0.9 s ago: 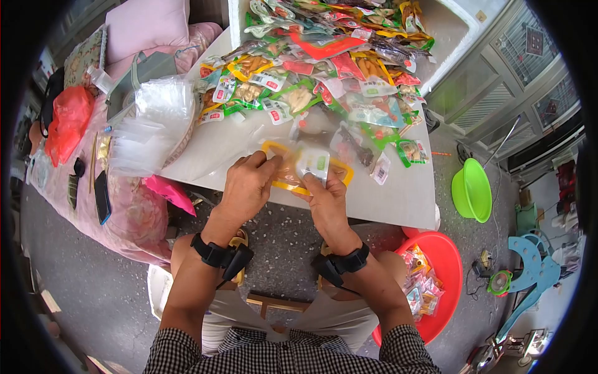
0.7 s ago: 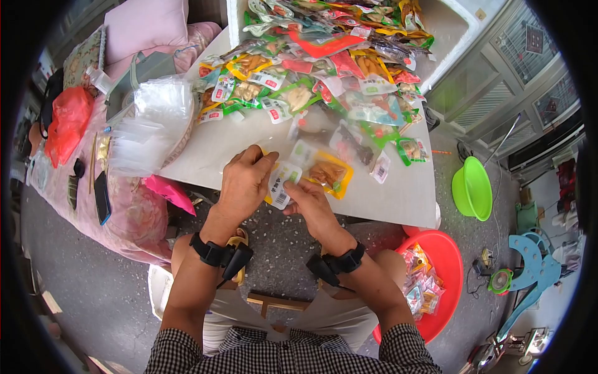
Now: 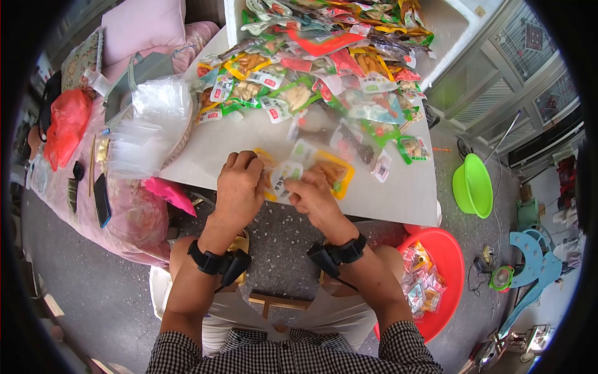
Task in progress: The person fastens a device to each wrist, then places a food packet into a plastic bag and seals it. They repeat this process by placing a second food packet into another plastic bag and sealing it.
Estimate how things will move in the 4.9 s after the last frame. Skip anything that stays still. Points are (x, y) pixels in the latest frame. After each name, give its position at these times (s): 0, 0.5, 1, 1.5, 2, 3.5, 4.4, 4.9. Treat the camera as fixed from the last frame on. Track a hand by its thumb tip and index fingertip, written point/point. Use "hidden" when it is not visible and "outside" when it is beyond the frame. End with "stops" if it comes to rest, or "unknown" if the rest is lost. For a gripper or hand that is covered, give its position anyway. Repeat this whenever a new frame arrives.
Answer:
yellow food packet: (275, 177) (258, 152) (258, 139) (253, 142) (254, 145) (245, 148) (238, 154) (232, 138)
yellow food packet: (324, 168) (324, 168) (324, 168) (316, 168) (313, 161) (294, 184) (227, 173) (210, 153)
clear plastic bag: (249, 152) (252, 150) (257, 140) (250, 142) (251, 145) (241, 151) (229, 165) (220, 148)
left hand: (260, 176)/(261, 169) (273, 184)/(277, 170) (266, 173)/(269, 161) (273, 183)/(276, 169) (273, 179)/(274, 171) (277, 175)/(276, 165) (274, 182)/(276, 169) (251, 178)/(248, 177)
right hand: (288, 184)/(284, 183) (283, 184)/(276, 184) (279, 176)/(274, 163) (327, 186)/(339, 162) (318, 179)/(328, 172) (310, 191)/(303, 177) (273, 178)/(266, 178) (277, 153)/(271, 157)

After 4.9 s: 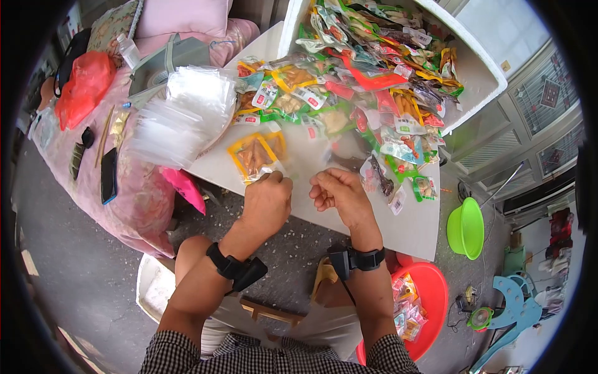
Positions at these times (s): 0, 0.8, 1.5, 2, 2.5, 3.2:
yellow food packet: (275, 149) (275, 145) (284, 154) (288, 154) (288, 155) (284, 151)
yellow food packet: (293, 78) (301, 96) (329, 177) (341, 192) (314, 216) (310, 194)
clear plastic bag: (261, 156) (262, 154) (269, 158) (273, 156) (272, 157) (267, 155)
left hand: (286, 192)/(284, 190) (286, 195)/(284, 194) (290, 201)/(285, 199) (283, 186)/(281, 182) (285, 186)/(285, 180) (280, 188)/(286, 176)
right hand: (319, 174)/(311, 176) (319, 102)/(316, 97) (360, 194)/(357, 175) (365, 193)/(358, 195) (335, 210)/(331, 213) (332, 190)/(326, 194)

